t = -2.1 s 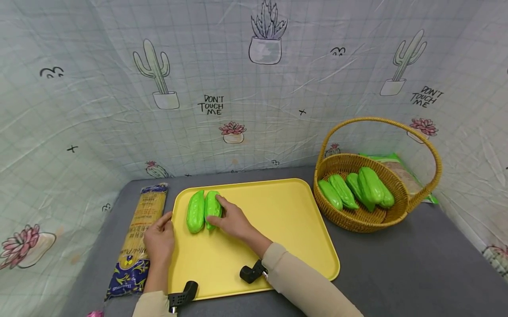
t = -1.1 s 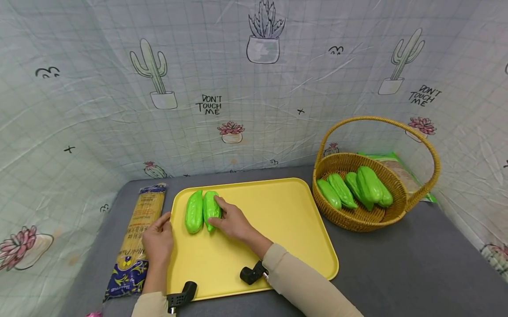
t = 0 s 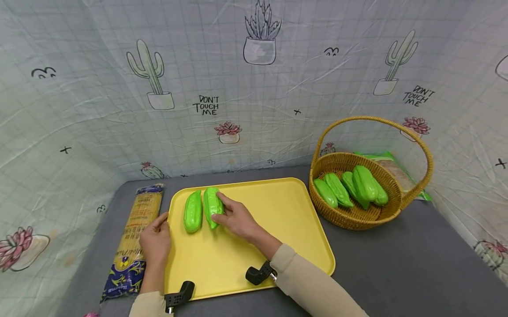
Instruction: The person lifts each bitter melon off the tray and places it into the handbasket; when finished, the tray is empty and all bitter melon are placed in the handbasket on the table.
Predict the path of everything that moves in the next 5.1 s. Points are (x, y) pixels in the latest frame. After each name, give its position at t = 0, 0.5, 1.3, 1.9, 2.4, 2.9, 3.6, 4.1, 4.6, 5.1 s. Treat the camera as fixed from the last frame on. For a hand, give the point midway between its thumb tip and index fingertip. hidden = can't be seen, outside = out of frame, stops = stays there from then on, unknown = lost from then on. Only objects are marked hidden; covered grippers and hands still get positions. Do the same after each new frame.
green bitter melon: (213, 207) (217, 204) (226, 205) (240, 205) (262, 200) (292, 193) (320, 184) (337, 184) (349, 182) (351, 183)
right hand: (212, 204) (217, 201) (227, 202) (241, 202) (264, 198) (295, 191) (325, 182) (343, 181) (351, 178) (353, 179)

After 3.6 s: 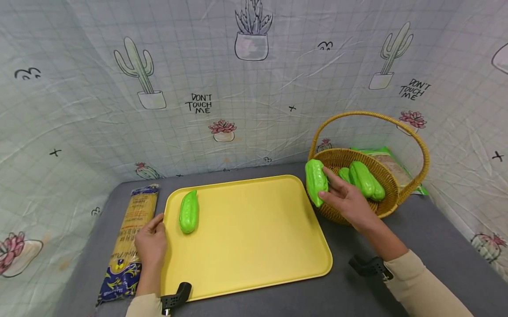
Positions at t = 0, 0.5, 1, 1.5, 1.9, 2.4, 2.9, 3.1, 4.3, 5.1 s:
green bitter melon: (316, 181) (333, 180) (345, 178) (347, 179) (347, 179) (347, 181) (351, 182) stops
right hand: (321, 179) (339, 177) (348, 174) (349, 175) (348, 175) (348, 177) (350, 178) (351, 178) (352, 179) (354, 176)

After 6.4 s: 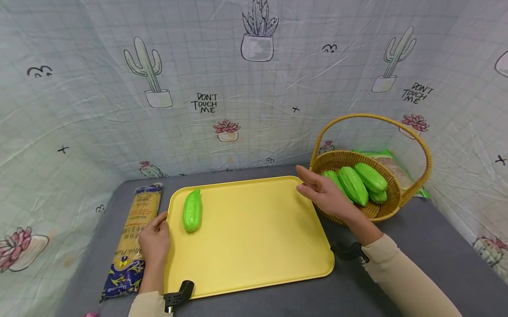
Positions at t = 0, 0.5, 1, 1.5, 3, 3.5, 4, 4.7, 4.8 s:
right hand: (296, 177) (267, 182) (244, 189) (216, 200) (186, 204) (186, 204) unknown

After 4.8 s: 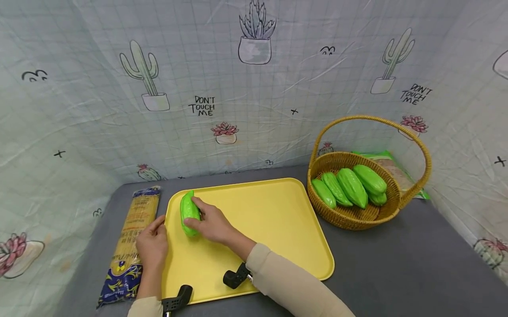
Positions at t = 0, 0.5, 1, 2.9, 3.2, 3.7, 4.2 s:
green bitter melon: (190, 214) (193, 215) (204, 214) (269, 197) (279, 195) (295, 190) hidden
right hand: (185, 206) (189, 209) (200, 209) (266, 194) (277, 192) (293, 186) unknown

